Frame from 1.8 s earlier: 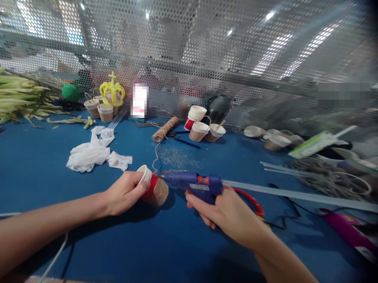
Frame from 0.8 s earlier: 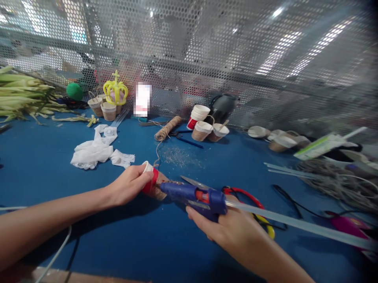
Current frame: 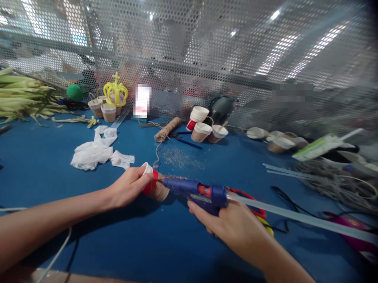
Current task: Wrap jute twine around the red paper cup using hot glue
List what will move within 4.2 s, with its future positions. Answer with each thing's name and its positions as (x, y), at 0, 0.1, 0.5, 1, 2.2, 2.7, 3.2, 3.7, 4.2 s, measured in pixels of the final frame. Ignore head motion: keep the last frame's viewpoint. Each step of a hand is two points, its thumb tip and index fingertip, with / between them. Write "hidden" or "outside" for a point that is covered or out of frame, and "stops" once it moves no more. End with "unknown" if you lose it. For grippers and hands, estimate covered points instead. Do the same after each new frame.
red paper cup wrapped in twine: (155, 184) (156, 185) (156, 185) (156, 185) (157, 186) (159, 190) (162, 197) (164, 199) (165, 199)
blue hot glue gun: (200, 193) (200, 191) (198, 187) (194, 181) (205, 159) stops
jute twine strand: (157, 156) (157, 156) (157, 156) (157, 156) (157, 156) (175, 162) (175, 168) (173, 169) (172, 164)
left hand: (154, 174)/(160, 184) (154, 174)/(157, 186) (155, 175)/(154, 192) (155, 177)/(156, 192) (155, 176)/(156, 188) (156, 181)/(158, 187) (157, 194)/(160, 194) (157, 199)/(162, 200) (156, 201)/(159, 204)
right hand: (189, 203)/(190, 211) (189, 201)/(193, 211) (189, 195)/(193, 206) (187, 190)/(191, 200) (185, 154)/(182, 167) (172, 160)/(171, 166) (172, 163)/(172, 169) (168, 166)/(169, 174) (164, 171)/(166, 178)

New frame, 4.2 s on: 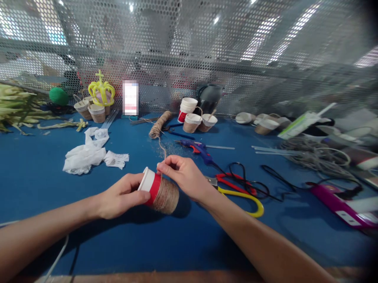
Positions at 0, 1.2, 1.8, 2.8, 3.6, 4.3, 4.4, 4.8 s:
red paper cup wrapped in twine: (160, 192) (148, 170) (146, 166) (146, 172) (145, 178) (145, 179) (147, 179) (150, 177)
jute twine strand: (164, 157) (149, 151) stops
left hand: (152, 194)/(155, 197) (144, 169)/(148, 165) (141, 162)/(146, 162) (145, 170)/(147, 173) (144, 169)/(147, 174) (145, 171)/(147, 176) (146, 172)/(150, 177) (149, 177)/(153, 185)
right hand: (157, 164)/(160, 172) (155, 169)/(153, 157) (153, 181)/(154, 152) (150, 183)/(146, 163) (151, 180)/(144, 172) (156, 174)/(153, 168) (172, 153)/(172, 148) (196, 146)/(196, 147)

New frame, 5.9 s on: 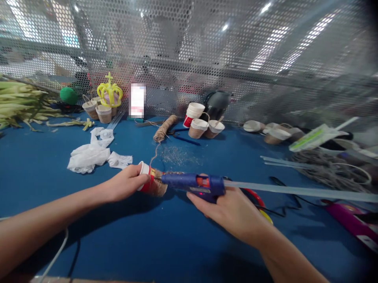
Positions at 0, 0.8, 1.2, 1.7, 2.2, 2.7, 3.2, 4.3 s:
blue hot glue gun: (198, 186) (197, 188) (197, 189) (197, 191) (196, 194) (195, 194) (198, 189) (199, 184)
right hand: (193, 191)/(196, 201) (191, 191)/(193, 199) (193, 191)/(192, 199) (191, 193)/(191, 201) (192, 195)/(188, 200) (189, 197)/(188, 204) (196, 194)/(187, 199) (199, 188)/(189, 194)

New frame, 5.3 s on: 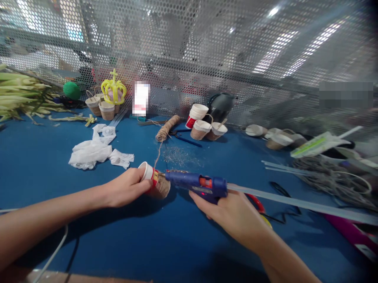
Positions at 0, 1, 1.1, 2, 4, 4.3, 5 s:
blue hot glue gun: (201, 186) (199, 183) (199, 182) (199, 184) (199, 197) (199, 198) (202, 192)
left hand: (152, 182)/(156, 189) (151, 185)/(157, 193) (152, 186)/(158, 193) (152, 186)/(159, 194) (154, 183)/(166, 187) stops
right hand: (199, 188)/(192, 195) (196, 186)/(196, 196) (194, 185)/(197, 197) (196, 184)/(196, 193) (196, 198)/(189, 204) (195, 198)/(190, 205) (201, 194)/(191, 199)

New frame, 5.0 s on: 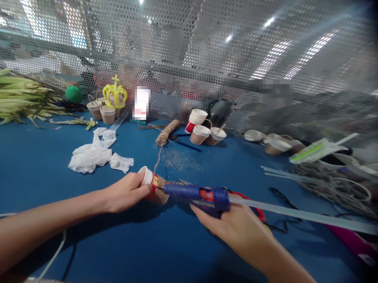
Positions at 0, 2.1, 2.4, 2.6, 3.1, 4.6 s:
red paper cup wrapped in twine: (154, 186) hidden hidden (154, 187) (156, 191) (162, 202)
blue hot glue gun: (201, 197) (202, 178) (222, 157) (210, 155) (206, 164) (206, 164)
jute twine strand: (158, 160) (158, 160) (158, 160) (158, 160) (158, 160) (172, 171)
right hand: (200, 199)/(190, 204) (190, 188)/(198, 195) (212, 162)/(215, 166) (206, 153)/(211, 164) (168, 162)/(167, 172) (172, 171)/(172, 175)

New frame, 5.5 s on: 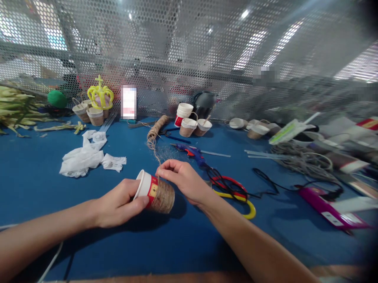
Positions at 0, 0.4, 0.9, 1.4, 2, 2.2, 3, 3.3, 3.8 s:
red paper cup wrapped in twine: (156, 193) (156, 194) (145, 176) (147, 171) (149, 175) (147, 171) (152, 194) (150, 187) (146, 179)
jute twine strand: (159, 164) (158, 164) (148, 153) stops
left hand: (148, 196)/(147, 207) (149, 197)/(147, 208) (142, 167)/(150, 167) (146, 180)/(154, 166) (147, 192)/(155, 184) (144, 169)/(151, 166) (156, 178)/(148, 194) (152, 173)/(151, 188) (147, 170)/(146, 184)
right hand: (158, 172)/(159, 175) (157, 174)/(158, 176) (160, 161)/(154, 165) (158, 163)/(155, 163) (159, 170)/(156, 161) (156, 179)/(155, 161) (160, 171)/(144, 171) (179, 151)/(177, 150) (191, 150)/(190, 149)

